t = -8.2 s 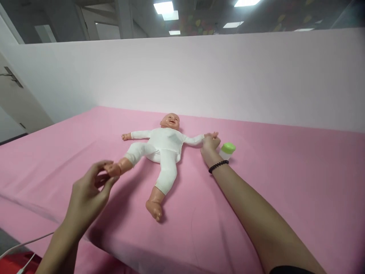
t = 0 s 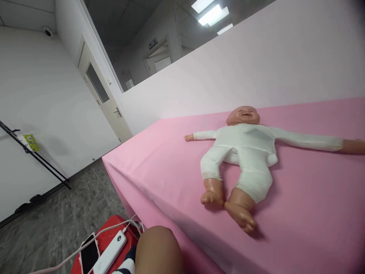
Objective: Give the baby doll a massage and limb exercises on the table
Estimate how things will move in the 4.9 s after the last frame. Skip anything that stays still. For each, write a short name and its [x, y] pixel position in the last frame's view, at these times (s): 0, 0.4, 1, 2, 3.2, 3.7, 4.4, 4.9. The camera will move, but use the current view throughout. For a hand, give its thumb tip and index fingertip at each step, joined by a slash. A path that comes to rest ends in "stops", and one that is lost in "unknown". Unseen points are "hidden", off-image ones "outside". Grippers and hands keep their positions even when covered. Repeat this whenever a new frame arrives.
baby doll in white onesie: [245, 145] [245, 145] [245, 145] [239, 143] [232, 138] [231, 139] [236, 139] [239, 139]

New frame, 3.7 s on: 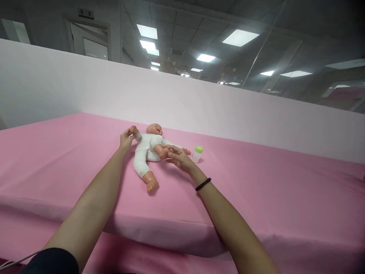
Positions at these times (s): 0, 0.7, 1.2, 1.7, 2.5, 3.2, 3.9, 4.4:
left hand: [138, 134]/[136, 131] [130, 134]/[127, 131] [149, 141]/[149, 136] [134, 131]/[132, 129] [133, 129]/[132, 128] [127, 132]/[127, 133] [146, 139]/[146, 136] [121, 134]/[116, 134]
right hand: [166, 156]/[161, 148] [171, 179]/[165, 170] [160, 160]/[155, 153] [166, 175]/[159, 165] [168, 175]/[162, 166] [171, 178]/[166, 169] [162, 163]/[158, 155] [172, 186]/[166, 175]

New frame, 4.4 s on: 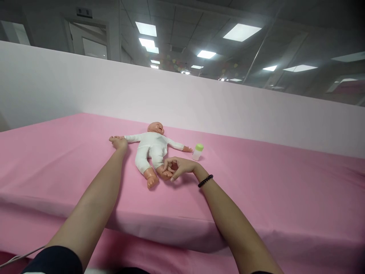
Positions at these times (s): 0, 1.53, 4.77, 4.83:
left hand: [121, 133]/[117, 134] [160, 147]/[160, 138] unknown

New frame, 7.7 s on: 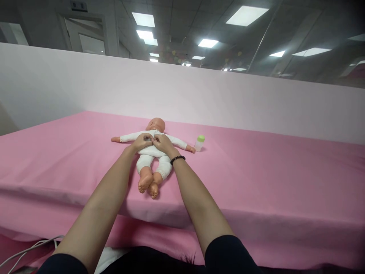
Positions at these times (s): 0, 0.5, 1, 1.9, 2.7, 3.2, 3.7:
left hand: [155, 142]/[154, 142] [154, 143]/[152, 144] [154, 147]/[153, 146] [155, 150]/[153, 147] [155, 144]/[154, 144] [155, 142]/[154, 143] [154, 140]/[154, 141]

